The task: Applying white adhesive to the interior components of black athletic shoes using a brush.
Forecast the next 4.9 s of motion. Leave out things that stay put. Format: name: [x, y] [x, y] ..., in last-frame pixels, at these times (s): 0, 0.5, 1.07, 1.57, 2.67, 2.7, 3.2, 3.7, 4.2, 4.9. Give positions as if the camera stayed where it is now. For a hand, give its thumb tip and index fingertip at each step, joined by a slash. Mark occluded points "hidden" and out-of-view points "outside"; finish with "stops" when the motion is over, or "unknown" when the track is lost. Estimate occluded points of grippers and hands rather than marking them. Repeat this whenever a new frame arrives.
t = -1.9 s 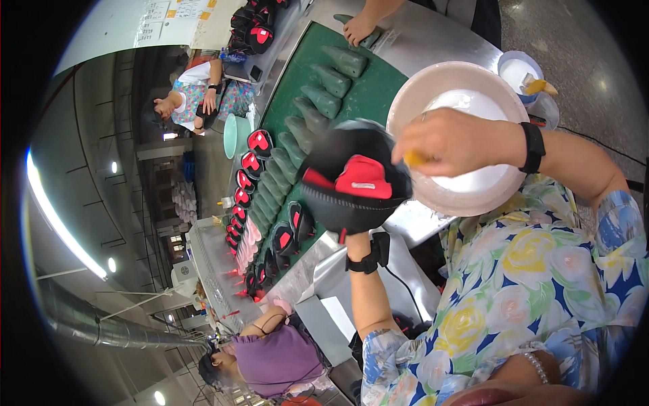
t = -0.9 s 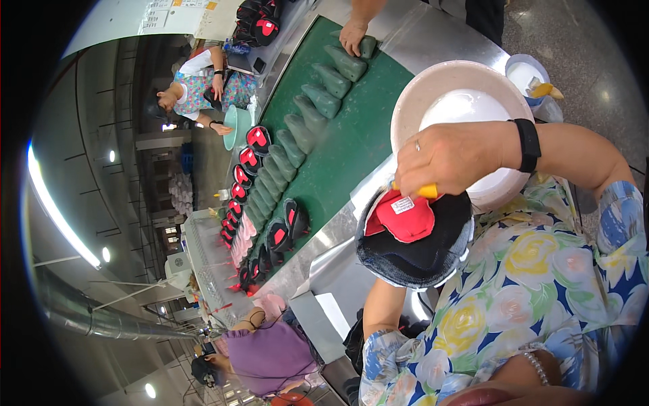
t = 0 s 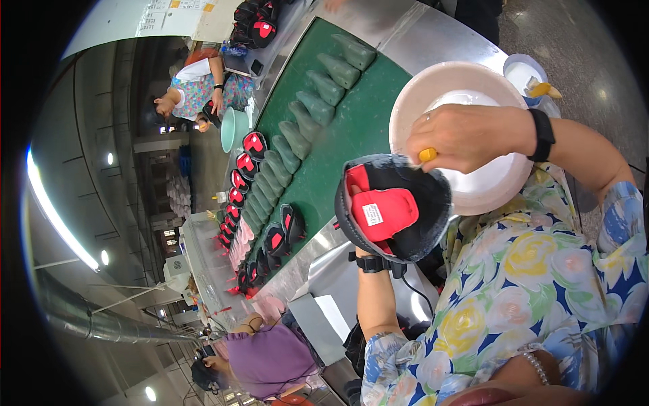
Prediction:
yellow-handled brush: [425, 156] [425, 171] [404, 137] [431, 108] [458, 138] [459, 138] [463, 153] [468, 140] [430, 150] [403, 109]
black shoe upper with red lining: [393, 208] [347, 193] [352, 200] [302, 205] [289, 220] stops
black shoe upper with red lining: hidden hidden hidden hidden [363, 328] [356, 322] [329, 248] [385, 250] [384, 236] [376, 191]
left hand: [372, 199]/[370, 180] [354, 200]/[348, 181] [356, 203]/[348, 184] [309, 220]/[306, 214] [352, 328]/[342, 321] [344, 323]/[336, 317] [335, 270]/[331, 266] [377, 262]/[381, 249] [368, 248]/[371, 234] [353, 190]/[358, 176]
right hand: [424, 171]/[420, 159] [428, 187]/[429, 175] [407, 155]/[405, 142] [436, 108]/[432, 100] [459, 129]/[455, 123] [461, 131]/[457, 124] [467, 150]/[463, 141] [466, 137]/[464, 129] [431, 161]/[434, 150] [405, 126]/[408, 110]

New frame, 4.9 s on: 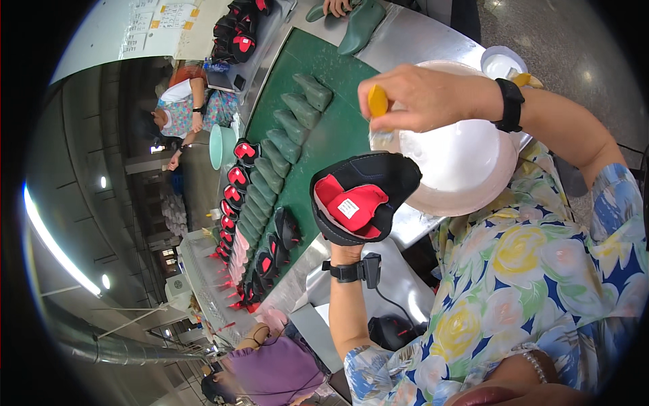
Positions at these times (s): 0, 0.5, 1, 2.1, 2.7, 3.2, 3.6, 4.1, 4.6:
yellow-handled brush: [379, 114] [394, 134] [414, 136] [402, 114] [404, 129] [405, 147] [395, 176] [382, 151] [383, 148]
black shoe upper with red lining: [363, 197] [363, 192] [353, 214] [361, 194] [353, 192] [346, 192] [397, 223] [409, 209] [395, 210]
left hand: [340, 198]/[345, 184] [342, 201]/[349, 187] [330, 227]/[341, 214] [336, 210]/[343, 197] [345, 205]/[341, 190] [327, 207]/[313, 191] [380, 207]/[381, 187] [387, 205]/[386, 185] [369, 203]/[366, 183]
right hand: [383, 130]/[385, 114] [393, 158]/[392, 141] [412, 153]/[413, 141] [395, 119]/[410, 110] [393, 135]/[406, 129] [394, 150]/[405, 149] [404, 193]/[398, 180] [386, 167]/[386, 150] [391, 160]/[390, 145]

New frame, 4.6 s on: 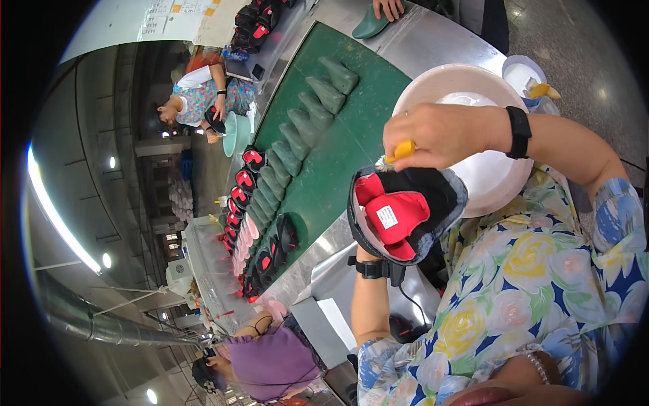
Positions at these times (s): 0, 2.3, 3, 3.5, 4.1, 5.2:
yellow-handled brush: [398, 153] [437, 142] [466, 140] [447, 130] [432, 120] [394, 122]
black shoe upper with red lining: [404, 213] hidden [275, 234] stops
black shoe upper with red lining: hidden [374, 344] [349, 279] [307, 298] [335, 217] [328, 145]
black shoe upper with red lining: hidden [417, 351] [386, 253] [429, 240] stops
black shoe upper with red lining: hidden [398, 355] [378, 293] [376, 299] stops
left hand: [378, 204]/[377, 185] [393, 366]/[353, 359] [341, 295]/[329, 302] [294, 307]/[284, 298] [301, 214]/[296, 197] [323, 160]/[284, 153]
right hand: [404, 165]/[404, 151] [422, 123]/[429, 122] [467, 130]/[465, 125] [442, 132]/[448, 126] [433, 133]/[433, 121] [382, 120]/[399, 126]

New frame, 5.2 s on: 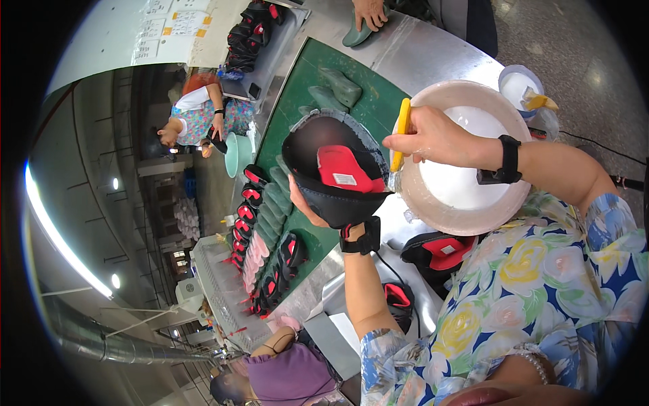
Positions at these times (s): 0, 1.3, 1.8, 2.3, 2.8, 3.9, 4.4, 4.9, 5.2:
yellow-handled brush: [399, 142] [401, 146] [405, 127] [458, 128] [451, 158] [460, 138] [442, 164] [442, 115] [386, 115]
black shoe upper with red lining: [336, 168] [389, 215] [336, 203] [296, 236] stops
black shoe upper with red lining: [439, 251] [439, 251] [439, 251] [439, 251] [442, 250] [384, 221] [368, 227] [342, 217] [377, 203]
left hand: [331, 183]/[292, 178] [346, 203]/[349, 184] [324, 220]/[319, 209] [305, 247]/[299, 246] [430, 264]/[431, 232] [354, 212]/[346, 208] [357, 236]/[358, 219] [324, 219]/[320, 205] [339, 199]/[338, 176]
right hand: [387, 142]/[403, 145] [397, 162]/[405, 146] [404, 135]/[411, 124] [454, 121]/[456, 116] [449, 156]/[452, 148] [457, 148]/[465, 140] [444, 177]/[445, 165] [443, 126]/[443, 112] [389, 126]/[393, 109]

